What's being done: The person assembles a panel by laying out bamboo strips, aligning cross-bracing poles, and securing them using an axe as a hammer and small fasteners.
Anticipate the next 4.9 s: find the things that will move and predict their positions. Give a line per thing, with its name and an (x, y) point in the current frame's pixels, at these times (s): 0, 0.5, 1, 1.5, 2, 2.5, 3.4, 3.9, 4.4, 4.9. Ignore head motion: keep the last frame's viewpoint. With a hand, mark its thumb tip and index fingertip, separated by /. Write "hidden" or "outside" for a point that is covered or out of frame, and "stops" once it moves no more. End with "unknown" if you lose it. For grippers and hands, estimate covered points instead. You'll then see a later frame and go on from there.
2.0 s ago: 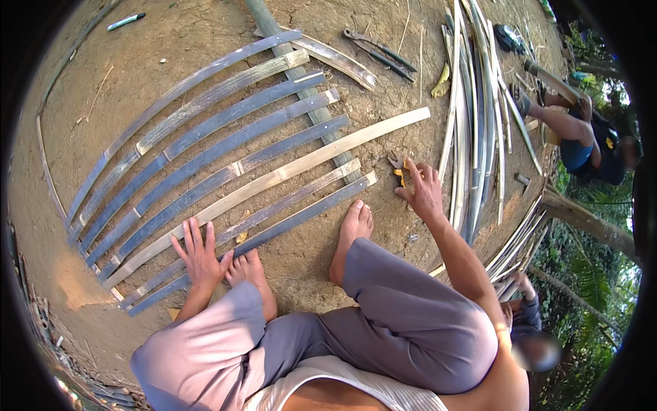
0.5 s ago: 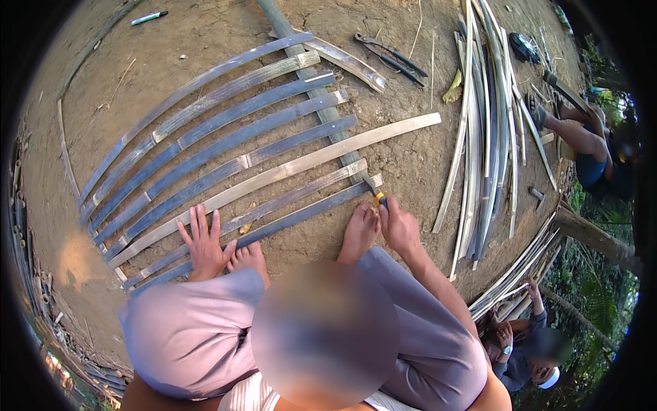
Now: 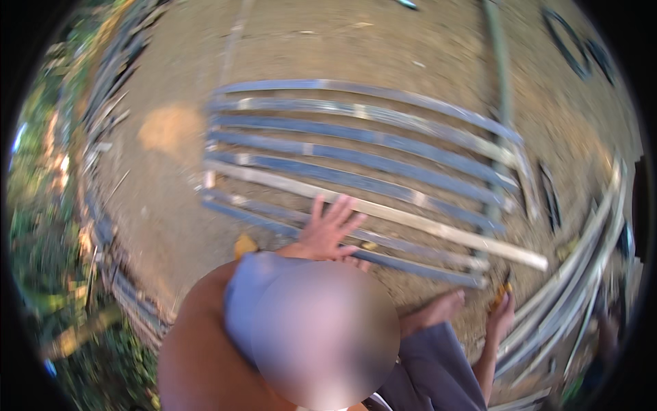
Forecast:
left hand: (355, 249)/(361, 213) (200, 167)/(196, 163) (208, 170)/(207, 171) (202, 168)/(197, 166) (207, 153)/(200, 153) (214, 137)/(207, 141) (223, 126)/(210, 125) (233, 112)/(218, 108) (239, 113)/(220, 109) (237, 106)/(215, 100)
right hand: (505, 296)/(505, 291) (516, 251)/(522, 242) (499, 255)/(508, 239) (496, 254)/(506, 237) (496, 240)/(510, 224) (494, 241)/(510, 225) (493, 245)/(510, 225) (492, 243)/(508, 224) (491, 244)/(510, 226) (493, 237)/(510, 220)

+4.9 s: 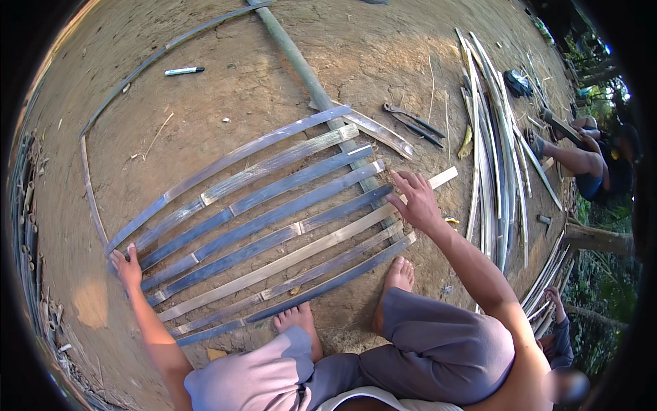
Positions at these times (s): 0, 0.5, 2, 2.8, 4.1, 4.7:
left hand: (132, 246)/(114, 251) (156, 208)/(133, 208) (140, 217)/(119, 222) unknown
right hand: (390, 197)/(394, 172) (411, 208)/(413, 186) (438, 270)/(448, 253) (427, 277)/(437, 251) (430, 273)/(437, 244) (422, 278)/(433, 249)

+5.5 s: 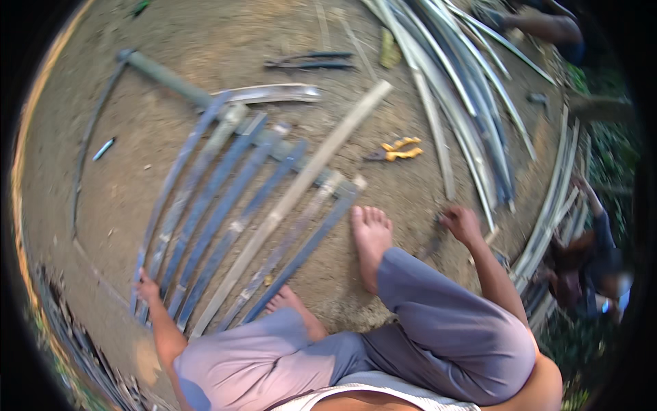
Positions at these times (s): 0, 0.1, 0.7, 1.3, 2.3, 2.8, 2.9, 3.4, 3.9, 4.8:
grey-tan bamboo strip: (421, 87) (421, 87) (427, 70) (435, 64) (180, 138) (176, 257) (177, 259) (153, 230) (146, 226) (148, 216)
left hand: (142, 264)/(132, 279) (141, 269)/(132, 285) (144, 266)/(134, 282) (138, 276)/(128, 292) (79, 214)/(87, 196) (132, 258)/(133, 255) (135, 263)/(136, 260) (129, 279)/(130, 277) (134, 278)/(132, 281) (140, 267)/(129, 276)
right hand: (442, 222)/(448, 218) (435, 223)/(442, 218) (446, 193)/(452, 188) (450, 178)/(451, 174) (419, 173)/(428, 177) (405, 176)/(420, 175) (401, 175)/(412, 171) (274, 101)/(265, 90) (206, 102)/(202, 93) (222, 96)/(212, 91)

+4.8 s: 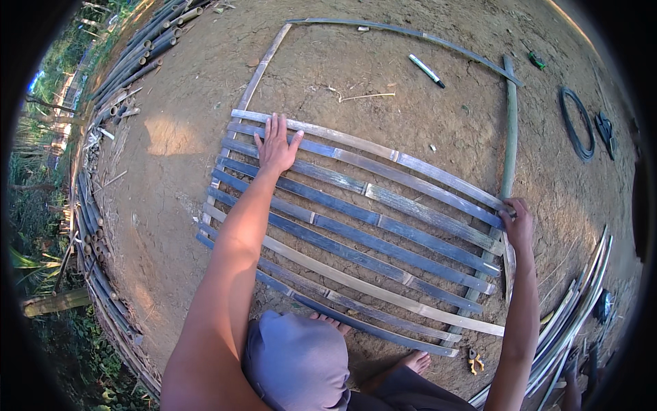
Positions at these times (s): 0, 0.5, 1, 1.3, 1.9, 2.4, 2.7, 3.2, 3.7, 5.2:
grey-tan bamboo strip: (376, 149) (390, 154) (386, 153) (391, 152) (390, 153) (388, 151) (387, 151) (367, 144) (374, 142) (370, 137)

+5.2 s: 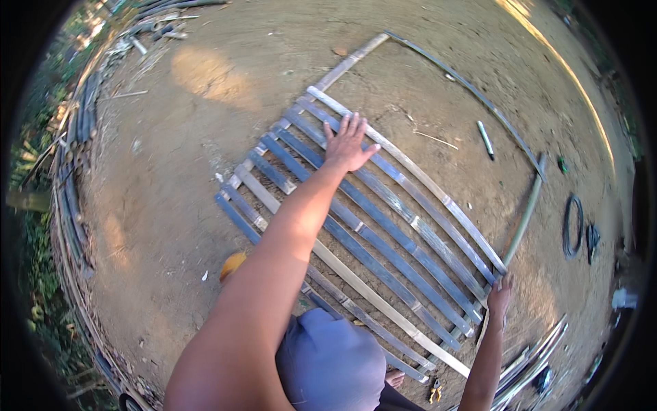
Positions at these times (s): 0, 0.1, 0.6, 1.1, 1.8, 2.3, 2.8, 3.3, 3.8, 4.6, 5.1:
grey-tan bamboo strip: (419, 173) (417, 176) (428, 190) (434, 192) (457, 209) (447, 198) (439, 191) (442, 195) (442, 199) (446, 202) (449, 206)
right hand: (495, 283)/(506, 271) (494, 283)/(503, 271) (491, 279)/(502, 266) (489, 275)/(498, 261) (486, 268)/(496, 257) (502, 303)/(513, 290) outside outside (508, 283)/(510, 280) (505, 267)/(508, 260) (443, 382)/(457, 376)

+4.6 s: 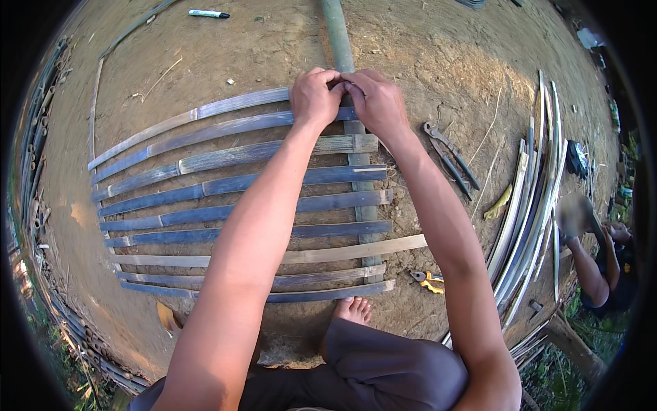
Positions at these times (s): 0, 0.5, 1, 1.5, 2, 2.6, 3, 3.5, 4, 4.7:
grey-tan bamboo strip: (203, 111) (208, 111) (216, 104) (208, 94) (207, 107) (205, 110) (205, 110) (201, 112) (205, 112) (213, 108)
small axe with wooden handle: (393, 363) (393, 363) (393, 363) (393, 363) (388, 368) (462, 263) (374, 88) (377, 75) (374, 78) (382, 100)
left hand: (345, 85)/(339, 80) (343, 84)/(336, 80) (326, 70)/(315, 63) (313, 58)/(303, 50) (327, 72)/(316, 66) (350, 87)/(343, 81) (351, 88)/(347, 85) (349, 88)/(346, 87) (330, 88)/(331, 79) (338, 83)/(339, 78)
right hand: (358, 85)/(350, 74) (430, 268)/(445, 250) (426, 310)/(451, 300) (384, 365)/(388, 367) (350, 351)/(360, 346) (437, 278)/(454, 262) (382, 132)/(392, 105) (385, 121)/(394, 100) (385, 118)/(398, 90) (396, 134)/(405, 123)

